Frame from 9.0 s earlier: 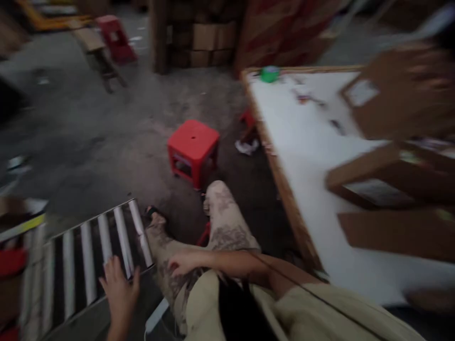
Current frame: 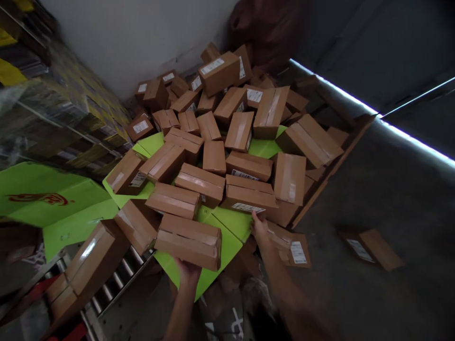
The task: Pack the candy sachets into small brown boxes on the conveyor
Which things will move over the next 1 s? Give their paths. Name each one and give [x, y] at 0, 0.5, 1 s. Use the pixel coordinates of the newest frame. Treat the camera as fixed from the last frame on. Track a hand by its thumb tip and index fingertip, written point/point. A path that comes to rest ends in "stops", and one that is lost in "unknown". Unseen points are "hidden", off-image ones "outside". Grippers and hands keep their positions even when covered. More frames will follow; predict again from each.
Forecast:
taped brown cardboard box: [188, 242] [205, 231] [205, 54]
taped brown cardboard box: [173, 201] [173, 201] [176, 222]
left hand: [173, 247]/[186, 239] [189, 249]/[181, 233] [153, 215]/[132, 216]

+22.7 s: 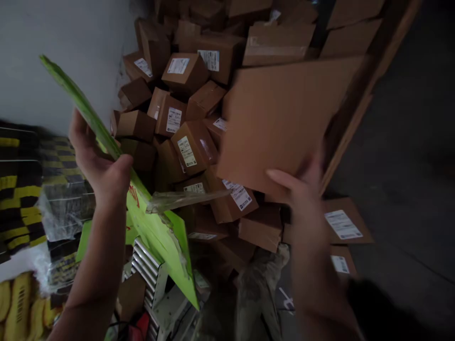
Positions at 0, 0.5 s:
large green cardboard sheet with red logo: [139, 204] [136, 169]
left hand: [135, 154]/[81, 107] [173, 138]/[151, 104]
right hand: [266, 172]/[310, 129] [183, 178]/[196, 150]

